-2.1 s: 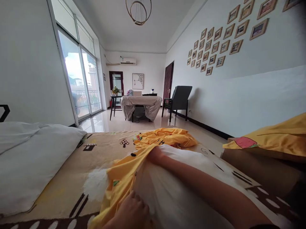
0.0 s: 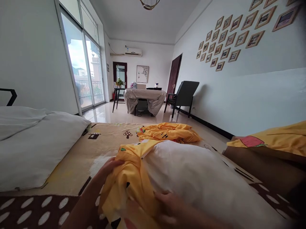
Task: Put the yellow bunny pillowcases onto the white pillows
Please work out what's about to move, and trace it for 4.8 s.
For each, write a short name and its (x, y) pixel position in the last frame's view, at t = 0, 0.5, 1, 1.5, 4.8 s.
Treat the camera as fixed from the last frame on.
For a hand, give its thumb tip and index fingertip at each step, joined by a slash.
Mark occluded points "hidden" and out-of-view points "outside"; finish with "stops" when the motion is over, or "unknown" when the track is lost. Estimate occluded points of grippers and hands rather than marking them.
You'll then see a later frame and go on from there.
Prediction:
yellow patterned pillowcase: (128, 181) (135, 181) (133, 166) (143, 160) (136, 160)
left hand: (126, 162)/(127, 163) (120, 161)/(121, 162) (121, 155)/(123, 160) (132, 168)/(132, 171) (131, 160)/(129, 167)
right hand: (162, 219)/(152, 210) (160, 162)/(160, 163) (117, 185)/(120, 177) (146, 146)/(143, 151) (135, 165)/(132, 167)

